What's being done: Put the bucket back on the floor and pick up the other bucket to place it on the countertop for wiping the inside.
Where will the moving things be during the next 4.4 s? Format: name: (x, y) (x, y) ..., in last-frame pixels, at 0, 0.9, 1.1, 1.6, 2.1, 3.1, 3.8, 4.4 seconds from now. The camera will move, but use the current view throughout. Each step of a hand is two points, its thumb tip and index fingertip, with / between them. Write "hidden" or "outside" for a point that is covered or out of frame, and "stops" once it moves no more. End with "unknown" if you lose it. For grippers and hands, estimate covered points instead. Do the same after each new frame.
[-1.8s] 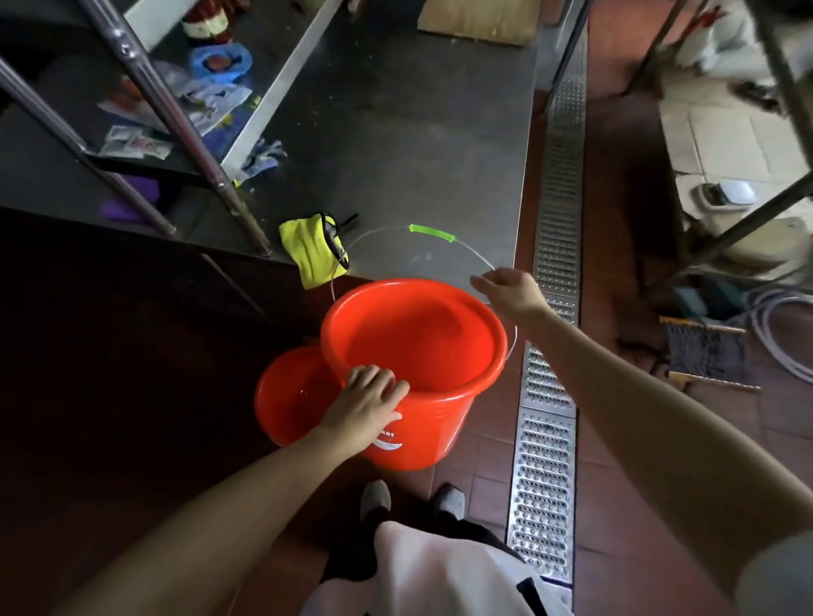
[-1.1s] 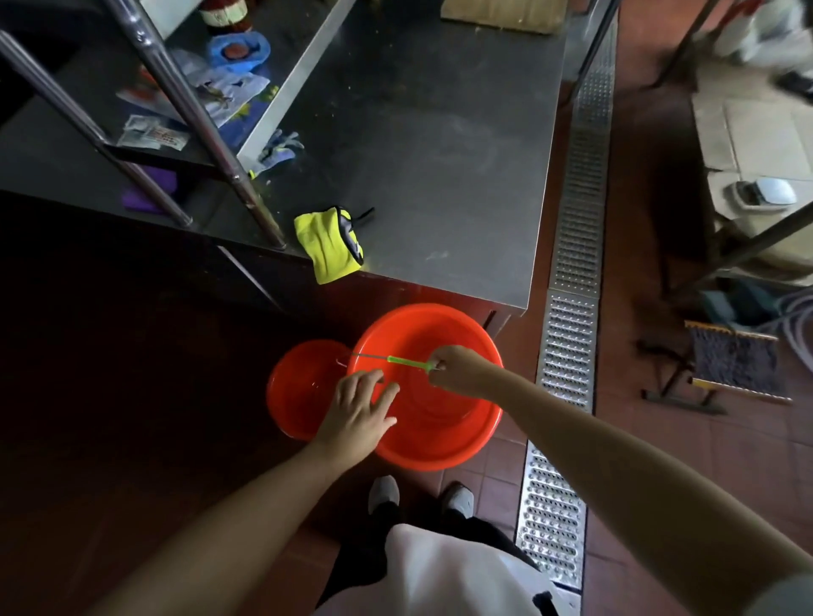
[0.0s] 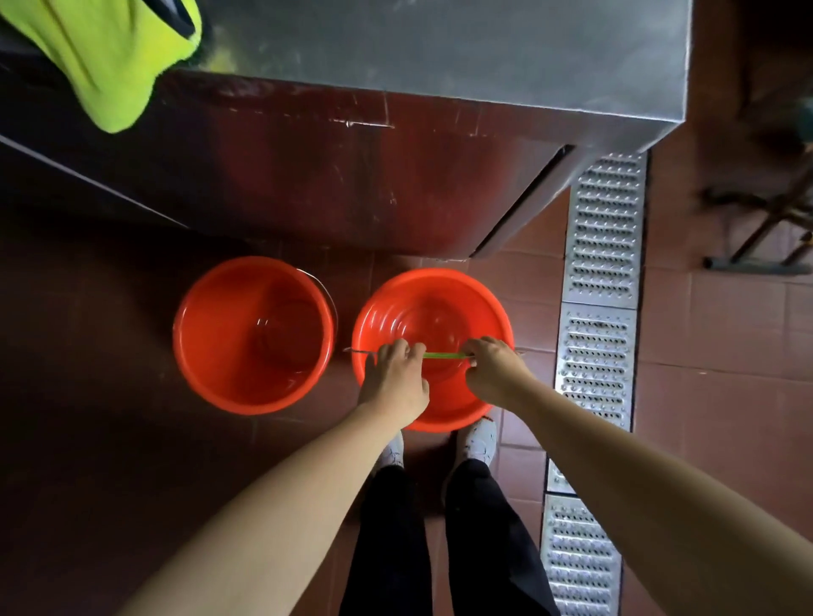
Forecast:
red plastic bucket: (432, 345) (444, 329) stops
red plastic bucket: (254, 335) (254, 335) (254, 335) (254, 335) (256, 336) (175, 407) outside hidden
left hand: (418, 379)/(420, 352) (400, 414)/(409, 370) (375, 395)/(374, 352) (194, 408)/(203, 371) (165, 355)/(159, 349) outside/(2, 426) unknown
right hand: (476, 373)/(460, 353) (463, 405)/(450, 366) (423, 395)/(414, 346) (288, 396)/(299, 348) (296, 322)/(314, 317) (286, 341)/(269, 393) unknown

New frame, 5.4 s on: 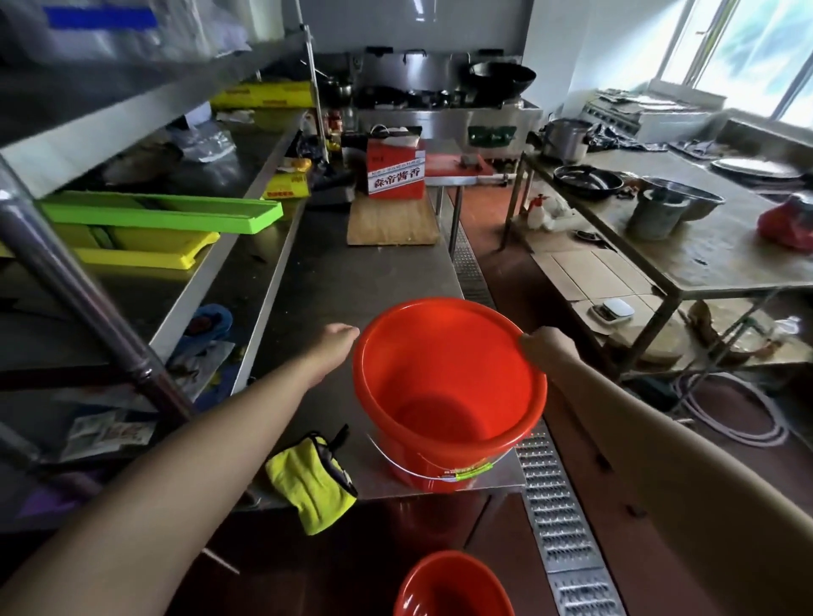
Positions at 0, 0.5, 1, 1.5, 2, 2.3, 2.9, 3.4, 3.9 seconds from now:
yellow cloth with dark trim: (313, 483) (313, 483) (313, 483) (308, 474) (306, 474) (336, 525) (467, 554) (493, 450) (492, 470)
left hand: (357, 329)/(361, 332) (298, 399)/(298, 405) (285, 504)/(284, 509) (321, 549)/(325, 518) (314, 538)/(308, 507) (310, 554)/(313, 521) (450, 538)/(434, 503) (455, 423)/(443, 391) (445, 458)/(440, 443)
right hand: (522, 339)/(526, 357) (369, 346)/(372, 358) (322, 474)/(321, 468) (346, 516)/(342, 498) (327, 498)/(331, 481) (342, 507)/(348, 497) (488, 534)/(495, 524) (509, 406)/(496, 388) (473, 439)/(462, 422)

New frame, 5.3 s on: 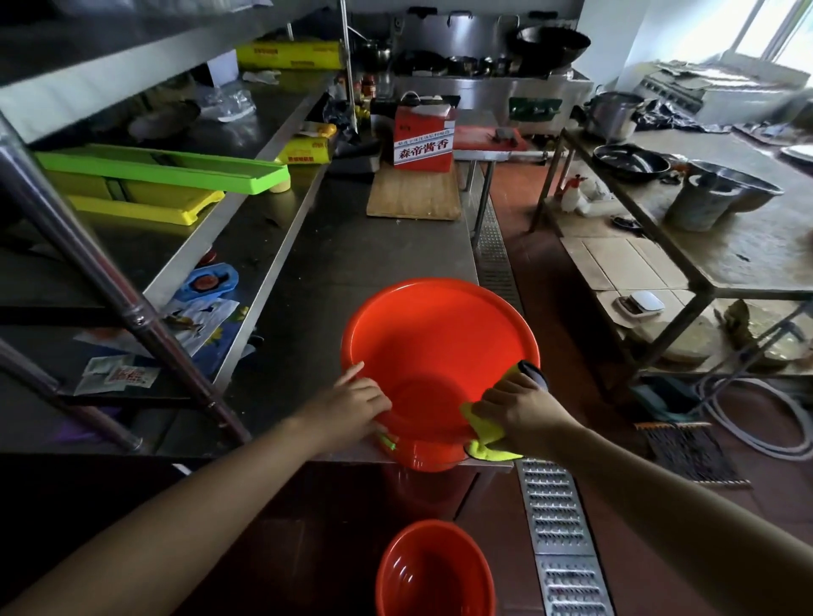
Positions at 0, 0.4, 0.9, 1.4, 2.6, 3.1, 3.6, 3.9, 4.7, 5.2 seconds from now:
red plastic bucket: (438, 368) (434, 362) (432, 356) (441, 358) (442, 355) (445, 350) (452, 348) (461, 346) (488, 418) (483, 429)
yellow cloth with dark trim: (498, 422) (488, 434) (494, 425) (500, 415) (492, 424) (490, 422) (497, 420) (516, 402) (520, 516) (516, 522)
left hand: (383, 426)/(392, 407) (433, 441)/(429, 424) (452, 436)/(440, 414) (420, 427)/(418, 401) (436, 425)/(439, 403) (436, 414)/(437, 398) (443, 412)/(446, 391) (414, 388)/(424, 369) (435, 554)/(414, 526) (448, 580)/(432, 531)
right hand: (487, 451)/(477, 408) (471, 450)/(463, 407) (474, 442)/(458, 395) (482, 446)/(476, 401) (474, 442)/(465, 397) (475, 430)/(466, 388) (480, 428)/(469, 385) (506, 410)/(492, 376) (495, 500)/(474, 469) (531, 594)/(499, 540)

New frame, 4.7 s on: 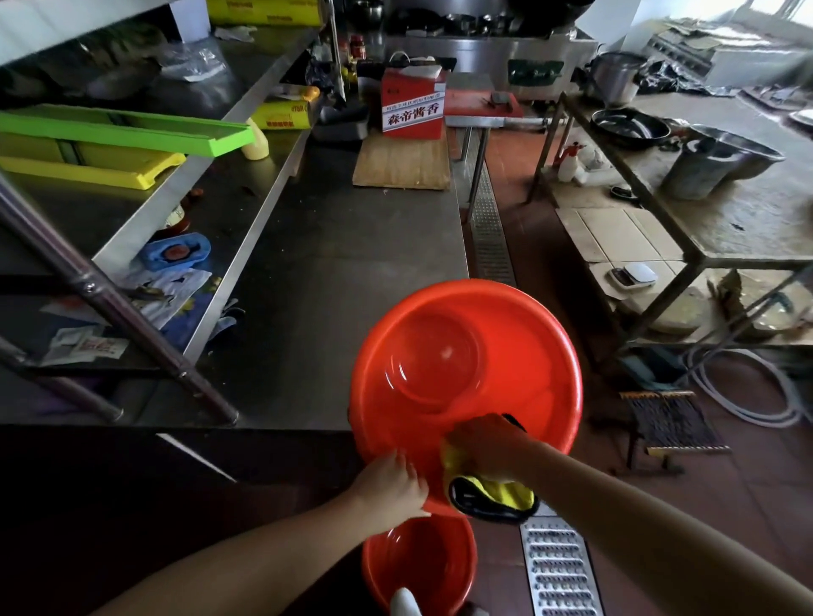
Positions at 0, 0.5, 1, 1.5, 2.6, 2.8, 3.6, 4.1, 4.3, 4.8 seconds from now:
red plastic bucket: (465, 387) (460, 400) (471, 409) (472, 395) (486, 403) (491, 407) (494, 411) (488, 410) (488, 397) (491, 404)
yellow cloth with dark trim: (489, 480) (485, 486) (484, 494) (483, 473) (454, 425) (466, 414) (467, 414) (457, 443) (489, 432) (473, 474)
left hand: (405, 517)/(384, 491) (417, 541)/(404, 495) (407, 525)/(400, 502) (424, 523)/(416, 493) (423, 505)/(421, 481) (419, 506)/(421, 480) (408, 516)/(409, 490) (427, 509)/(419, 484) (449, 502)/(440, 484) (440, 510)/(429, 483)
right hand: (465, 466)/(446, 437) (496, 552)/(469, 503) (464, 526)/(451, 474) (453, 487)/(455, 450) (432, 433)/(426, 413) (450, 424)/(450, 406) (457, 425)/(452, 408) (444, 476)/(437, 430) (473, 465)/(469, 418) (461, 494)/(456, 459)

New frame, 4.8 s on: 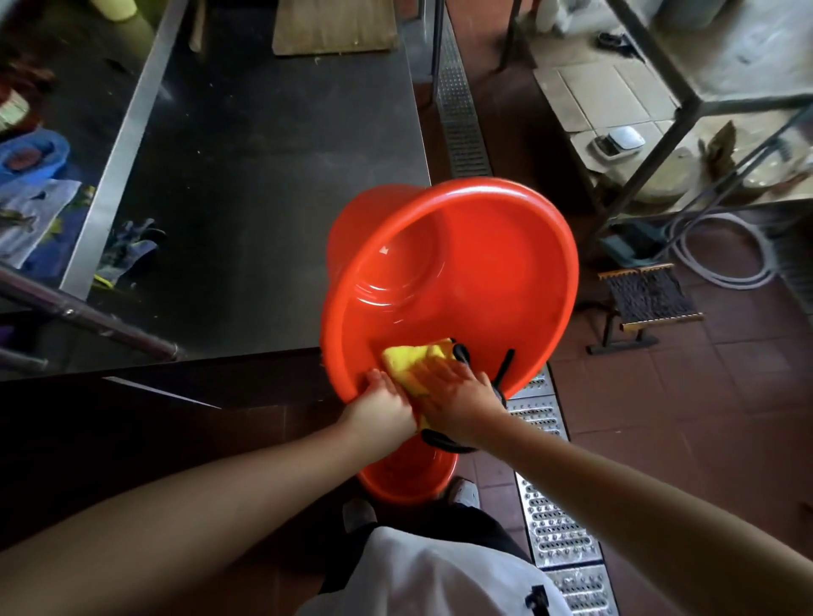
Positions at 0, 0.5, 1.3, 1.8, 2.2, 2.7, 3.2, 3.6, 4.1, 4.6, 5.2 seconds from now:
red plastic bucket: (447, 298) (448, 291) (444, 289) (442, 296) (447, 295) (433, 284) (406, 271) (383, 269) (409, 283) (423, 284) (412, 293)
yellow cloth with dark trim: (432, 375) (418, 338) (432, 366) (419, 354) (405, 317) (428, 382) (444, 351) (434, 346) (438, 345) (442, 323) (393, 336)
left hand: (396, 416)/(384, 390) (377, 426)/(372, 400) (387, 427)/(377, 413) (378, 417)/(370, 398) (363, 410)/(362, 386) (357, 428)/(349, 412) (315, 363)/(316, 339) (385, 411)/(362, 356) (387, 410)/(362, 373) (399, 401)/(375, 370) (361, 397)/(355, 368)
right hand: (419, 397)/(413, 362) (402, 358)/(402, 319) (422, 381)/(416, 354) (408, 368)/(404, 336) (392, 337)/(391, 311) (412, 435)/(406, 369) (477, 390)/(455, 363) (457, 387)/(435, 364) (425, 362)/(417, 335) (429, 339)/(418, 311) (392, 345)/(379, 323)

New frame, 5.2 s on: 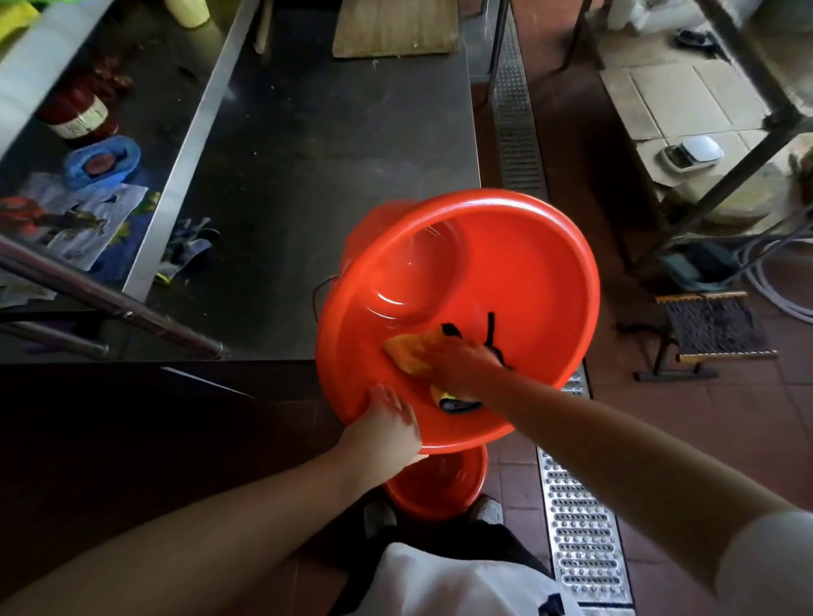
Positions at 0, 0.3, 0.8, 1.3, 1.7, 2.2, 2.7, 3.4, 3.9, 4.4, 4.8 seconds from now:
red plastic bucket: (456, 319) (476, 322) (463, 319) (480, 318) (477, 316) (462, 322) (435, 319) (450, 316) (471, 316) (471, 312) (474, 307)
yellow cloth with dark trim: (432, 359) (431, 337) (456, 390) (437, 360) (431, 348) (445, 411) (483, 392) (471, 377) (476, 347) (432, 350) (435, 322)
left hand: (396, 427)/(392, 395) (426, 425)/(415, 389) (405, 481)/(382, 437) (403, 438)/(388, 418) (398, 456)/(385, 420) (399, 447)/(379, 425) (374, 438)/(371, 381) (420, 450)/(394, 393) (405, 423)/(398, 392) (394, 426)/(387, 394) (390, 421)/(383, 389)
right hand: (430, 369)/(418, 344) (425, 358)/(417, 331) (442, 415)/(434, 374) (422, 366)/(423, 336) (420, 364)/(416, 333) (437, 471)/(431, 398) (504, 434)/(484, 402) (453, 389)/(448, 358) (463, 372)/(455, 333) (427, 368)/(417, 337) (429, 336)/(421, 315)

